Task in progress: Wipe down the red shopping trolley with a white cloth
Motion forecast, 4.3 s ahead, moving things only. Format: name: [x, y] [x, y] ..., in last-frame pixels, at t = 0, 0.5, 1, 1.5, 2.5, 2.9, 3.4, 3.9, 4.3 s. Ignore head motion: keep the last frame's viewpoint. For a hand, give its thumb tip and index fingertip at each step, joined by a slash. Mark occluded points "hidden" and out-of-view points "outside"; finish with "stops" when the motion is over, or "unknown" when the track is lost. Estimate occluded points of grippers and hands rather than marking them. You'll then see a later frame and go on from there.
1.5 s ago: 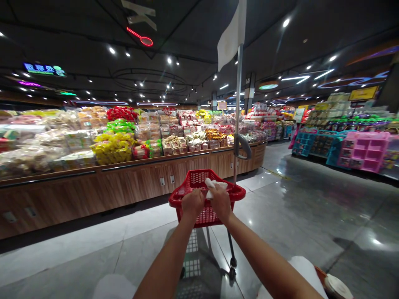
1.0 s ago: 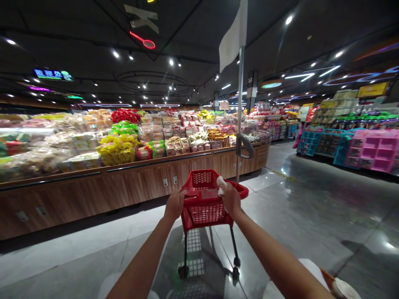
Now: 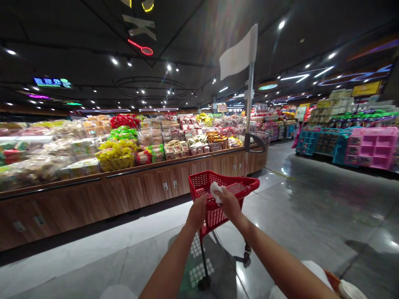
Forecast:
red shopping trolley: [217, 199] [220, 200] [222, 204] [228, 210] [226, 212] [226, 214] [218, 214] [213, 214] [213, 214]
white cloth: [216, 192] [242, 196] [232, 200] [234, 208] [235, 208] [214, 217] [237, 206] [225, 210] [206, 219]
left hand: [206, 201]/[210, 195] [218, 201]/[221, 196] [226, 210]/[230, 205] [215, 222]/[211, 212] [212, 231]/[210, 214] [205, 239]/[206, 219] [205, 239]/[202, 219] [199, 241]/[197, 221] [201, 244]/[197, 222]
right hand: [220, 199]/[213, 192] [250, 206]/[240, 194] [234, 205]/[227, 198] [241, 210]/[232, 207] [241, 210]/[236, 209] [219, 218]/[215, 215] [243, 212]/[235, 209] [230, 215]/[224, 211] [213, 221]/[206, 218]

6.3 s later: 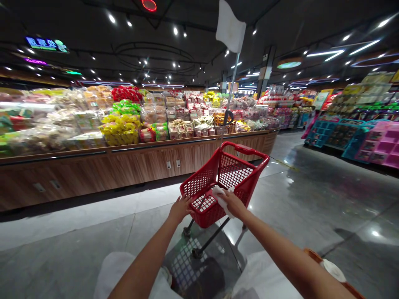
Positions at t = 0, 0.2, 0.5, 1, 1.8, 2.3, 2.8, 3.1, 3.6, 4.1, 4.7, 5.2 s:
red shopping trolley: [219, 186] [221, 186] [224, 186] [234, 184] [233, 185] [232, 185] [222, 184] [213, 184] [199, 182] [190, 184] [183, 186] [185, 186]
white cloth: [220, 198] [212, 200] [206, 211] [223, 209] [212, 203] [216, 209] [201, 206] [192, 207] [200, 218] [191, 212] [212, 200] [213, 201]
left hand: [194, 213]/[196, 200] [196, 210]/[197, 202] [199, 212]/[200, 204] [201, 205]/[209, 198] [204, 212]/[210, 199] [203, 213]/[207, 200] [193, 212]/[198, 204] [188, 212]/[192, 199] [201, 215]/[199, 203] [190, 225]/[188, 203] [195, 224]/[194, 219] [190, 225]/[192, 221]
right hand: [226, 202]/[216, 196] [216, 205]/[210, 202] [209, 217]/[203, 211] [224, 216]/[218, 208] [214, 211]/[210, 205] [220, 215]/[215, 207] [205, 211]/[199, 200] [193, 213]/[195, 196] [210, 185]/[213, 190] [194, 218]/[189, 205] [217, 203]/[211, 200] [214, 206]/[209, 205]

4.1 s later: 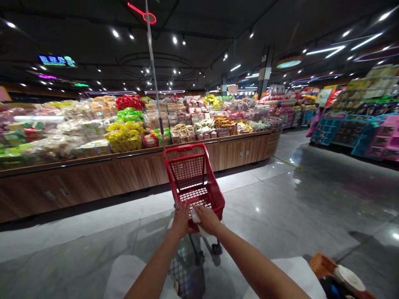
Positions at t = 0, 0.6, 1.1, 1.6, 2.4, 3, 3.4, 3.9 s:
red shopping trolley: [193, 188] [187, 190] [189, 190] [194, 190] [198, 189] [199, 189] [203, 187] [207, 185]
white cloth: [195, 216] [216, 204] [217, 205] [204, 218] [226, 208] [227, 210] [225, 215] [221, 202]
left hand: [194, 230]/[192, 208] [200, 229]/[198, 223] [194, 230]/[196, 225] [197, 228]/[200, 222] [214, 227]/[214, 222] [213, 225]/[216, 213] [209, 214]/[212, 199] [207, 204]/[208, 190]
right hand: [198, 222]/[193, 209] [221, 206]/[215, 203] [218, 210]/[213, 209] [207, 219]/[200, 216] [230, 212]/[224, 206] [230, 213]/[224, 210] [230, 221]/[222, 214] [224, 212]/[218, 198]

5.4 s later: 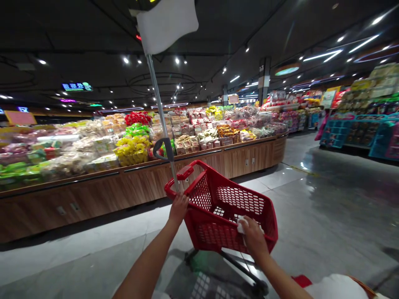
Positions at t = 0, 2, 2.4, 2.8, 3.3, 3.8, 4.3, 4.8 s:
red shopping trolley: [224, 212] [224, 218] [217, 216] [223, 206] [223, 197] [235, 201] stops
white cloth: [241, 226] [213, 219] [209, 221] [209, 216] [246, 211] [247, 197] [265, 214] [253, 195]
left hand: [188, 204]/[190, 199] [180, 208]/[175, 207] [182, 211]/[175, 210] [204, 207]/[201, 205] [212, 192]/[208, 186] [218, 189]/[219, 192] [222, 195]/[222, 200] [226, 202]/[223, 195]
right hand: [245, 228]/[238, 221] [219, 224]/[210, 211] [216, 218]/[206, 211] [216, 210]/[209, 200] [247, 218]/[243, 203] [245, 199]/[237, 190] [264, 203]/[263, 197] [255, 204]/[247, 192]

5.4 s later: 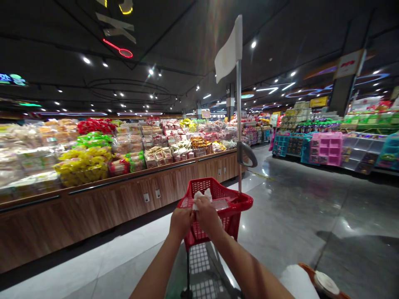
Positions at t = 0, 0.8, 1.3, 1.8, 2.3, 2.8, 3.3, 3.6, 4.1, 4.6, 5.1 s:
red shopping trolley: [212, 212] [202, 211] [197, 208] [197, 216] [191, 215] [189, 218] [191, 221] [189, 222] [192, 225] [202, 223] [203, 222]
white cloth: [202, 198] [216, 199] [203, 203] [220, 194] [213, 197] [218, 204] [214, 210] [229, 200] [204, 220] [198, 235] [219, 212]
left hand: [195, 210]/[193, 217] [196, 214]/[195, 221] [193, 211]/[192, 218] [197, 215]/[197, 222] [188, 214]/[193, 209] [204, 213]/[210, 208] [198, 222]/[201, 217] [180, 233]/[177, 219] [175, 247]/[175, 230] [193, 255]/[193, 231] [178, 260]/[182, 232]
right hand: [202, 207]/[195, 203] [221, 202]/[213, 198] [210, 213]/[200, 207] [221, 204]/[212, 196] [222, 207]/[212, 200] [228, 212]/[217, 204] [216, 214]/[208, 210] [230, 204]/[222, 201] [211, 224]/[200, 220] [202, 230]/[195, 229] [222, 219]/[217, 211]

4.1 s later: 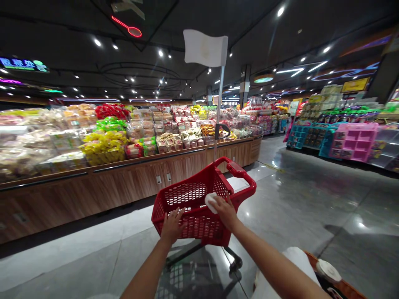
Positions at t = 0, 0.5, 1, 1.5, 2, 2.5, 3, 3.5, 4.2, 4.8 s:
red shopping trolley: [199, 205] [210, 205] [210, 204] [212, 204] [219, 199] [221, 198] [215, 200] [210, 199] [205, 197] [205, 196]
white cloth: [211, 202] [205, 214] [226, 196] [215, 213] [216, 226] [217, 229] [218, 242] [210, 236] [212, 238] [206, 234]
left hand: [184, 222]/[184, 208] [201, 231]/[200, 211] [187, 233]/[190, 211] [186, 234]/[187, 219] [201, 237]/[203, 210] [199, 227]/[201, 222] [195, 229]/[197, 229] [207, 247]/[208, 221] [202, 241]/[202, 217] [199, 231]/[204, 217]
right hand: [218, 206]/[208, 202] [209, 211]/[203, 209] [229, 203]/[224, 195] [217, 210]/[212, 207] [222, 231]/[212, 222] [221, 230]/[215, 224] [216, 234]/[217, 229] [214, 235]/[208, 215] [206, 232]/[198, 210] [209, 229]/[203, 224]

